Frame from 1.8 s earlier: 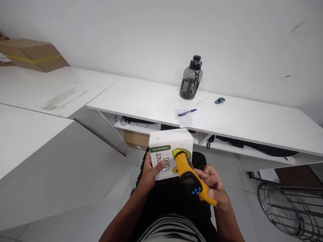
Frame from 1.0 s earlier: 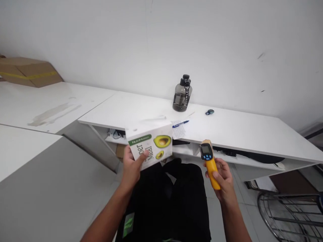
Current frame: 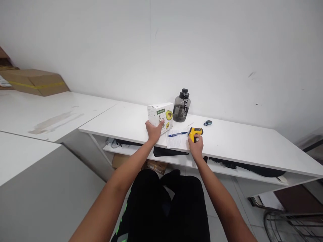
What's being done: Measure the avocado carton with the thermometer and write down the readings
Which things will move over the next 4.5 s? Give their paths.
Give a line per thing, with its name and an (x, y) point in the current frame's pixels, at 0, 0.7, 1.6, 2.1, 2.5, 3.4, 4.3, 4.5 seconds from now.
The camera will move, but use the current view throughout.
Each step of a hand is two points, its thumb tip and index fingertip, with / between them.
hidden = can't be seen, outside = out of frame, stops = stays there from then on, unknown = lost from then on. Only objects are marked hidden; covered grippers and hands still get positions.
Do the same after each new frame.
yellow infrared thermometer: (195, 133) (203, 130) (201, 132) stops
blue pen: (178, 134) (178, 134) (182, 135) (185, 134) stops
right hand: (189, 138)/(193, 136) (200, 135)/(207, 128) (177, 133)/(179, 134) (180, 132)/(182, 139) (179, 134)/(183, 140) stops

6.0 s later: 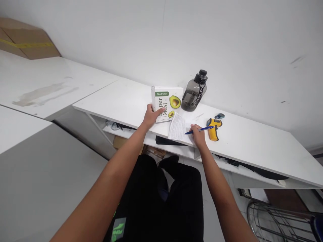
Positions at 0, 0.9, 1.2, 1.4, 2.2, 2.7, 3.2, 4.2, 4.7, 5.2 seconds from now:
white avocado carton: (168, 104) (167, 104) (167, 103) (167, 103) (167, 103) (167, 103) (166, 104) (166, 103) (162, 101) (164, 102)
blue pen: (200, 130) (200, 130) (200, 129) (200, 129) (199, 130) (195, 132) (187, 128) (179, 123) (181, 120) (185, 119)
left hand: (164, 109)/(155, 106) (164, 109)/(156, 106) (163, 108)/(155, 107) (163, 108)/(155, 106) (164, 108)/(156, 106) (164, 108)/(155, 106) (164, 108)/(155, 107) (163, 107)/(154, 106) stops
right hand: (191, 124)/(190, 132) (192, 122)/(189, 130) (192, 121)/(190, 130) (192, 122)/(190, 130) (192, 121)/(190, 130) (187, 123)/(184, 126) (187, 126)/(188, 118) (188, 124)/(187, 120) (188, 123)/(189, 120) (190, 123)/(192, 118)

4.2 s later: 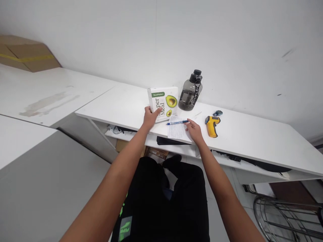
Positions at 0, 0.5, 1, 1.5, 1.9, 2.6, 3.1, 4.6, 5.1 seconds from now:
white avocado carton: (164, 104) (160, 102) (162, 103) (162, 103) (167, 104) (166, 102) (147, 106) (164, 183) (143, 174)
yellow infrared thermometer: (211, 125) (211, 125) (211, 125) (211, 125) (211, 125) (211, 122) (229, 129) hidden (213, 185)
blue pen: (178, 122) (180, 119) (184, 118) (184, 117) (185, 115) stops
left hand: (161, 108)/(152, 108) (157, 105)/(150, 108) (159, 107)/(152, 107) (159, 107)/(152, 108) (165, 114)/(155, 108) (164, 111)/(157, 107) (146, 112)/(143, 108) (155, 189)/(147, 178) (139, 179)/(135, 173)
right hand: (187, 123)/(186, 119) (187, 122)/(188, 119) (189, 121)/(190, 117) (189, 122)/(192, 116) (187, 122)/(187, 119) (208, 127)/(217, 122) (222, 140)/(220, 140) unknown

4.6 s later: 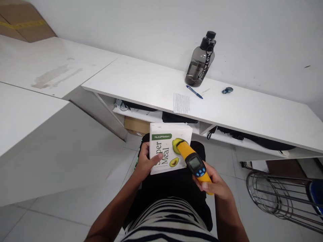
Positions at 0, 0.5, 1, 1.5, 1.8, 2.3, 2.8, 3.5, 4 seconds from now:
white avocado carton: (169, 148) (153, 141) (156, 139) (154, 138) (148, 94) (166, 69) (168, 66) stops
yellow infrared thermometer: hidden (213, 149) (212, 148) (213, 147) (236, 113) (231, 100) (226, 101) stops
blue pen: (194, 92) (194, 92) (194, 92) (194, 92) (194, 92) (194, 92) (194, 92) (202, 111) (202, 105)
left hand: (162, 153)/(153, 146) (147, 145)/(142, 142) (150, 145)/(146, 138) (146, 148)/(141, 135) (142, 104)/(134, 101) (166, 78)/(153, 71) (169, 86)/(152, 73) stops

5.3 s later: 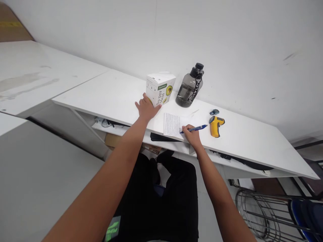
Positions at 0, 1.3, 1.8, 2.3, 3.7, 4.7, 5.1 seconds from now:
white avocado carton: (160, 89) (160, 89) (160, 89) (160, 89) (153, 93) (149, 174) (152, 174)
yellow infrared thermometer: (216, 125) (216, 125) (216, 125) (216, 125) (216, 122) (194, 200) (195, 206)
blue pen: (194, 129) (197, 130) (177, 121) (178, 117) stops
left hand: (161, 106)/(144, 93) (161, 105)/(145, 93) (161, 105)/(145, 93) (159, 106)/(148, 98) (156, 106)/(148, 103) (134, 204)/(122, 180) (138, 204)/(124, 179)
right hand: (182, 126)/(186, 133) (187, 122)/(185, 126) (183, 125)/(185, 118) (193, 124)/(191, 118) (212, 125)/(222, 123) (203, 230)/(190, 199) (204, 228)/(200, 187)

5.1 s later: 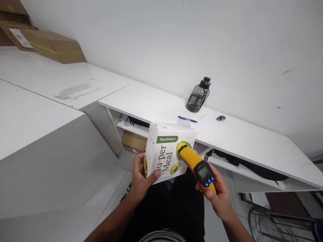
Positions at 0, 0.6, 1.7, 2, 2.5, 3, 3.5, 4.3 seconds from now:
white avocado carton: (169, 152) (170, 151) (165, 141) (162, 105) (170, 97) stops
yellow infrared thermometer: (201, 171) (201, 170) (220, 143) (220, 133) (222, 124) (219, 126) stops
blue pen: (188, 119) (188, 119) (188, 119) (188, 119) (188, 119) (201, 117) (200, 129) (199, 127)
left hand: (159, 170)/(147, 157) (158, 169)/(148, 156) (155, 151)/(145, 144) (160, 113)/(147, 109) (170, 110)/(161, 105) (171, 111)/(159, 105) (171, 110)/(156, 105) (171, 111)/(156, 100)
right hand: (208, 189)/(206, 164) (206, 191)/(206, 164) (218, 155)/(236, 141) (216, 136)/(227, 130) (209, 125)/(210, 122) (195, 114)/(195, 117) (191, 123)/(193, 130) (189, 124)/(192, 130)

